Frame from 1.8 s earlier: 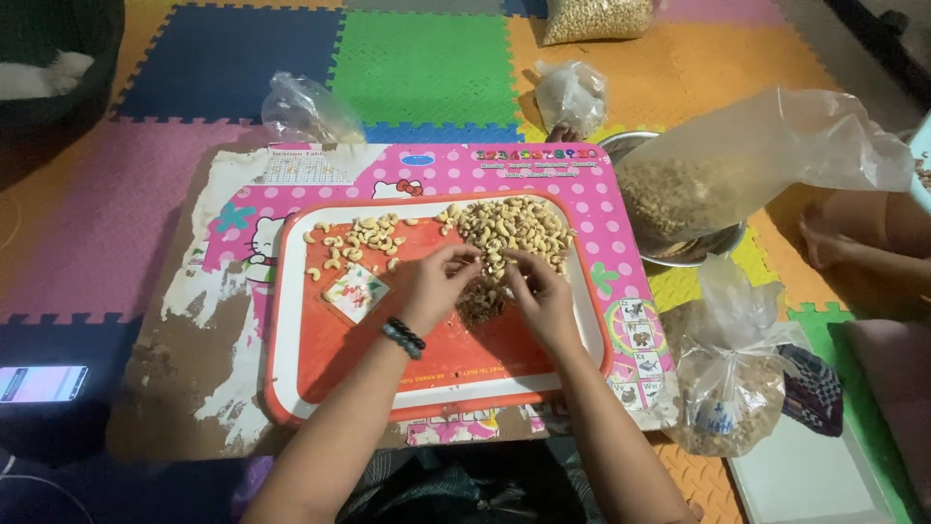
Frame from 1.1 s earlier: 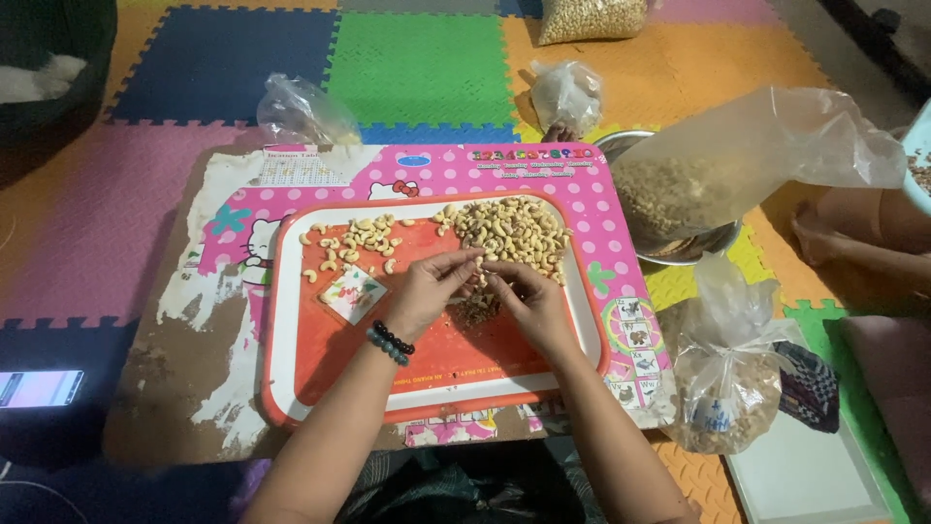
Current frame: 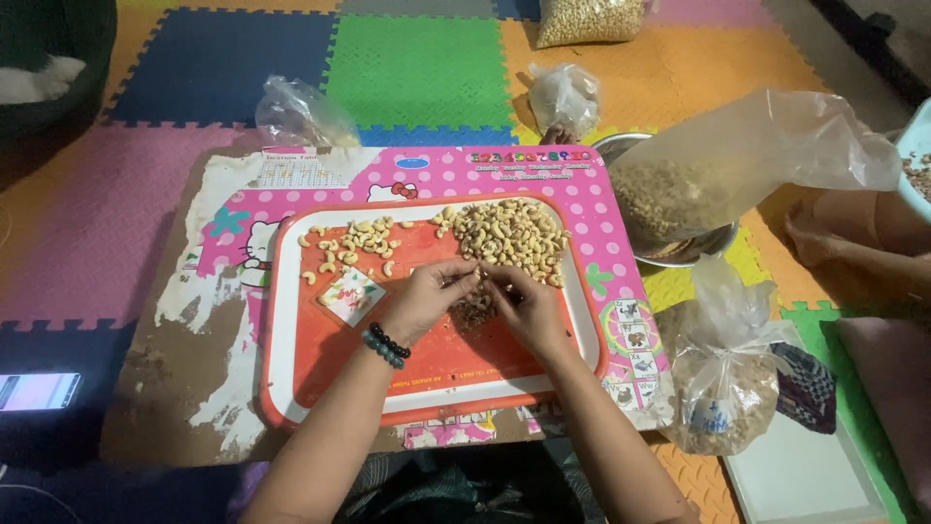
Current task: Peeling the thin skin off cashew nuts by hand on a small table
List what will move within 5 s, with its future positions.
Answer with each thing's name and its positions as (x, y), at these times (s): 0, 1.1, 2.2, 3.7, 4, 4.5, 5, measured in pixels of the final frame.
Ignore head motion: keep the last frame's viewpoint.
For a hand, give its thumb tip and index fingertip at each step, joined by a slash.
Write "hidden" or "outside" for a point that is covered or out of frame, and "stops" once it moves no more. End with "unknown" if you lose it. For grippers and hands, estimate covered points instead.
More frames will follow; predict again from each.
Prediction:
small peeling knife: (508, 291) (508, 289) (515, 288) (516, 284) (515, 283) (526, 276) (525, 280)
cashew nut: (479, 271) (477, 266) (477, 265) (477, 262) (474, 261) (388, 226) hidden
left hand: (477, 276)/(476, 260) (475, 275)/(474, 262) (481, 274)/(477, 256) (478, 268)/(477, 254) (465, 263)/(469, 254) (387, 232)/(388, 225) (443, 245)/(453, 228)
right hand: (482, 285)/(482, 268) (484, 282)/(482, 258) (490, 278)/(485, 260) (494, 275)/(488, 260) (491, 273)/(486, 259) (508, 265)/(502, 250) (505, 268)/(501, 254)

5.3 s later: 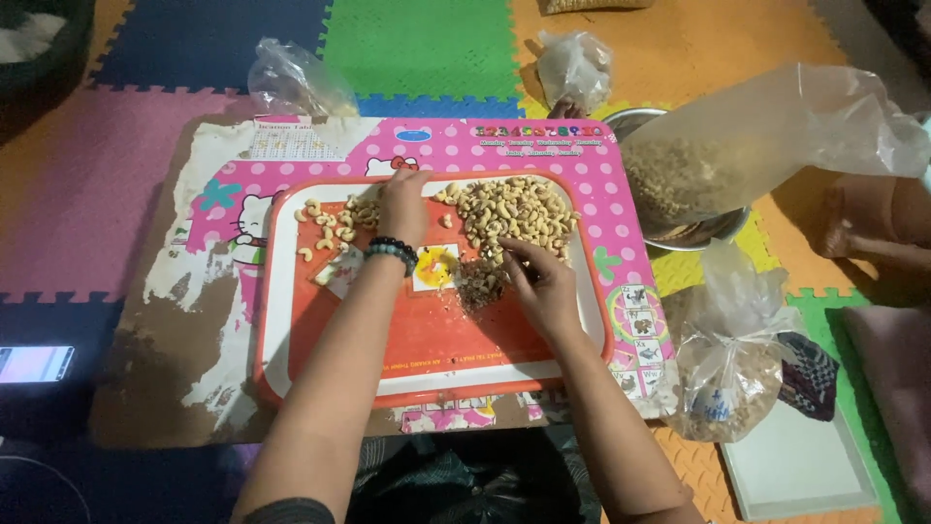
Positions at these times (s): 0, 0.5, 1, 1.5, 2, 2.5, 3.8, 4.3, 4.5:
left hand: (413, 195)/(433, 173) (447, 223)/(479, 201) (371, 240)/(375, 228) (451, 239)/(458, 235) (482, 257)/(479, 239) (482, 255)/(482, 239) (487, 257)/(480, 243) (481, 254)/(475, 246) (478, 251)/(476, 246)
right hand: (505, 255)/(500, 242) (507, 257)/(501, 242) (505, 259)/(500, 243) (501, 259)/(497, 242) (504, 255)/(498, 236) (492, 264)/(487, 242) stops

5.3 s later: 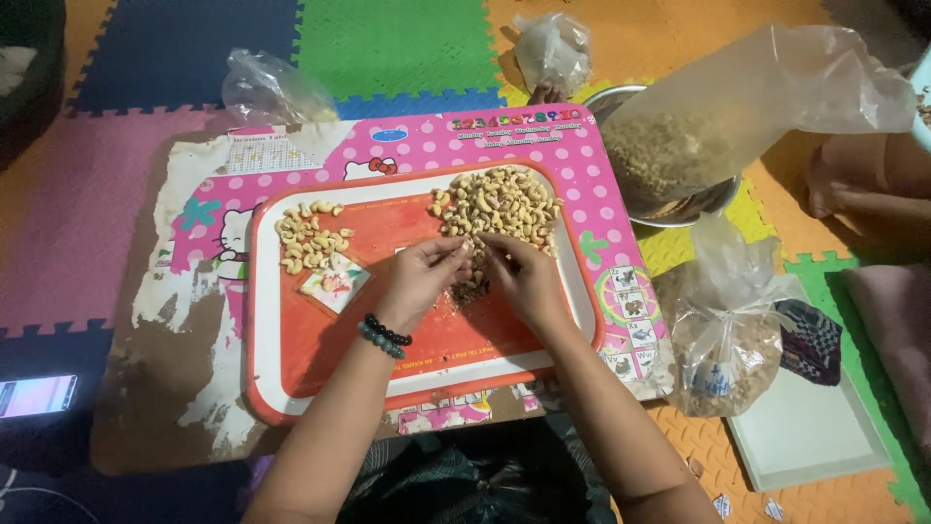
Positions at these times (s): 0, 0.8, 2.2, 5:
right hand: (488, 254)/(481, 237) (480, 258)/(472, 243) (477, 260)/(472, 237) (751, 296)/(756, 283)

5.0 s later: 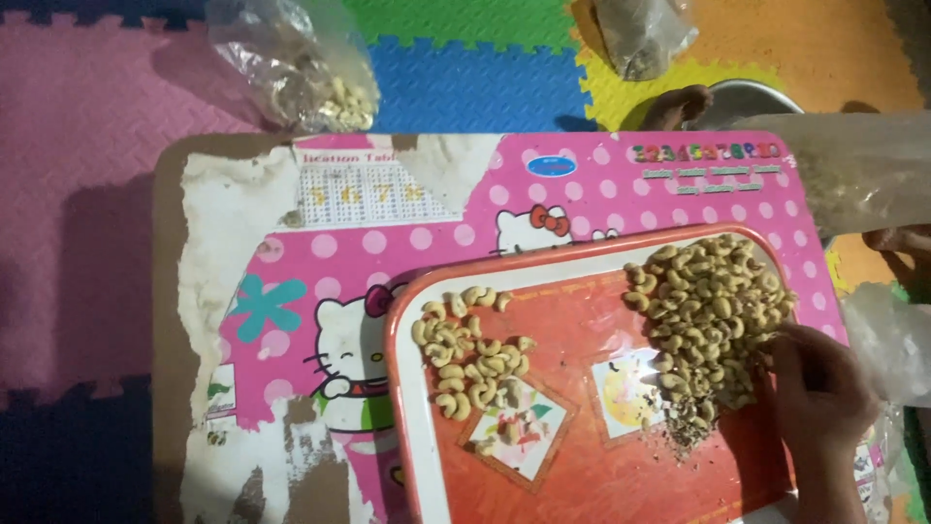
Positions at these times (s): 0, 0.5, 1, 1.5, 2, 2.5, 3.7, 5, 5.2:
small peeling knife: hidden hidden hidden hidden hidden (518, 330) (522, 324) (577, 358) (575, 360)
cashew nut: hidden hidden hidden (490, 318) (480, 305) (474, 307) (475, 301) (468, 311) (469, 312)
right hand: (786, 348)/(791, 335) (798, 337)/(804, 326) (626, 365)/(626, 345) (499, 327)/(497, 311) (490, 320)/(486, 297) (488, 322)/(482, 299) (490, 314)/(484, 293) (487, 320)/(477, 309) (488, 318)/(477, 307)

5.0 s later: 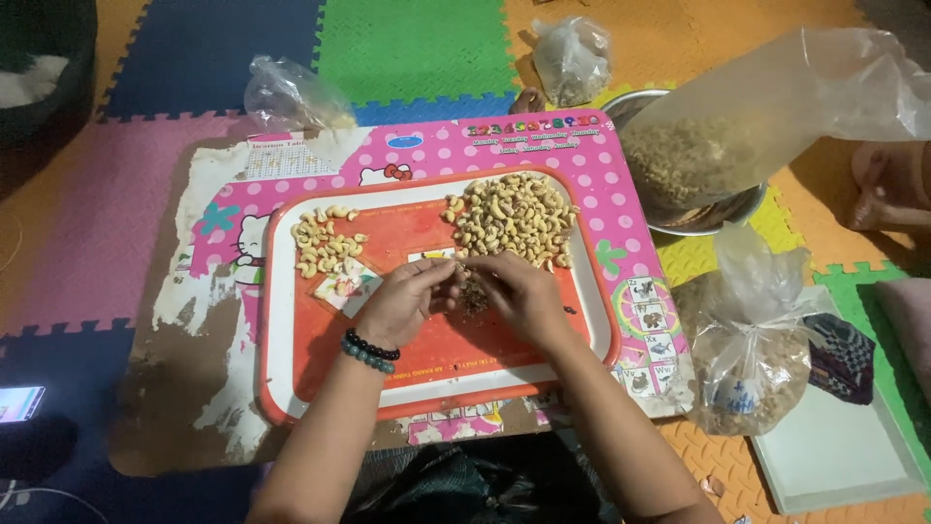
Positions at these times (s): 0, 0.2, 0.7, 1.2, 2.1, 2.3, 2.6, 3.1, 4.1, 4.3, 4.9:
small peeling knife: (564, 309) (563, 311) (577, 314) (577, 316) (501, 277) (500, 280) (503, 283) (498, 281) (498, 278) stops
cashew nut: (460, 266) (461, 267) (352, 231) hidden hidden hidden hidden hidden hidden hidden hidden
left hand: (453, 262)/(461, 266) (455, 263)/(462, 269) (374, 240)/(368, 225) (457, 276)/(461, 262) (455, 260)/(451, 247) (456, 264)/(456, 242) (456, 266)/(457, 247) (453, 259)/(454, 246) (456, 264)/(448, 255) (452, 261)/(452, 255) (460, 264)/(458, 244)
right hand: (478, 274)/(468, 262) (479, 272)/(468, 261) (506, 251)/(493, 235) (500, 255)/(488, 236) (475, 277)/(466, 260) (474, 281)/(467, 265) (479, 282)/(469, 266) (477, 280)/(468, 263) (478, 273)/(471, 250) stops

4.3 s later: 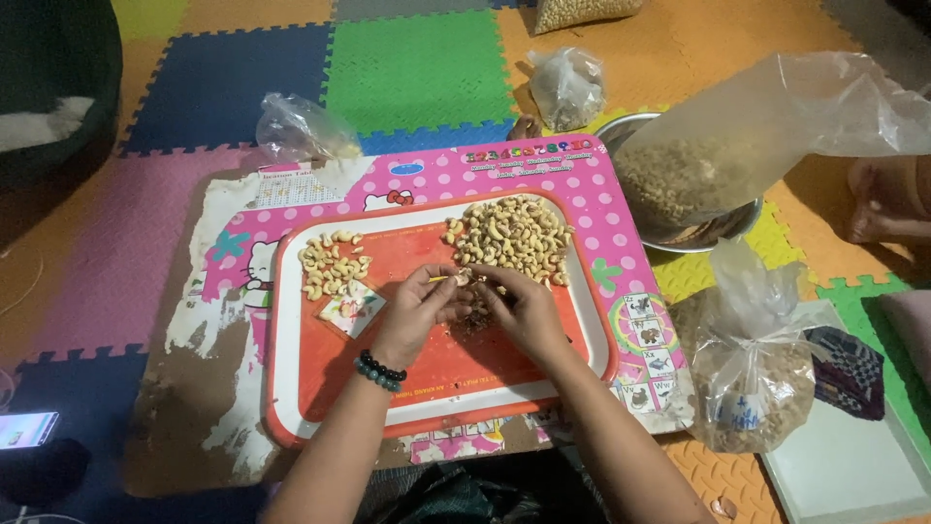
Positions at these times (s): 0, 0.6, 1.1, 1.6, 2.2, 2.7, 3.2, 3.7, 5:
small peeling knife: (502, 293) (500, 289) (494, 294) (496, 296) (564, 320) (499, 292) (493, 295) (524, 282) (501, 295)
left hand: (452, 278)/(453, 272) (460, 281)/(458, 262) (472, 289)/(463, 267) (468, 296)/(464, 274) (469, 299)/(459, 282) (463, 286)/(458, 272) (463, 283)/(471, 277) (408, 263)/(385, 236) (463, 285)/(461, 270)
right hand: (480, 289)/(471, 267) (478, 285)/(472, 263) (470, 294)/(465, 262) (470, 296)/(466, 267) (482, 293)/(469, 279) (477, 290)/(472, 267) (468, 292)/(463, 265) (501, 272)/(498, 250) (479, 294)/(471, 273)

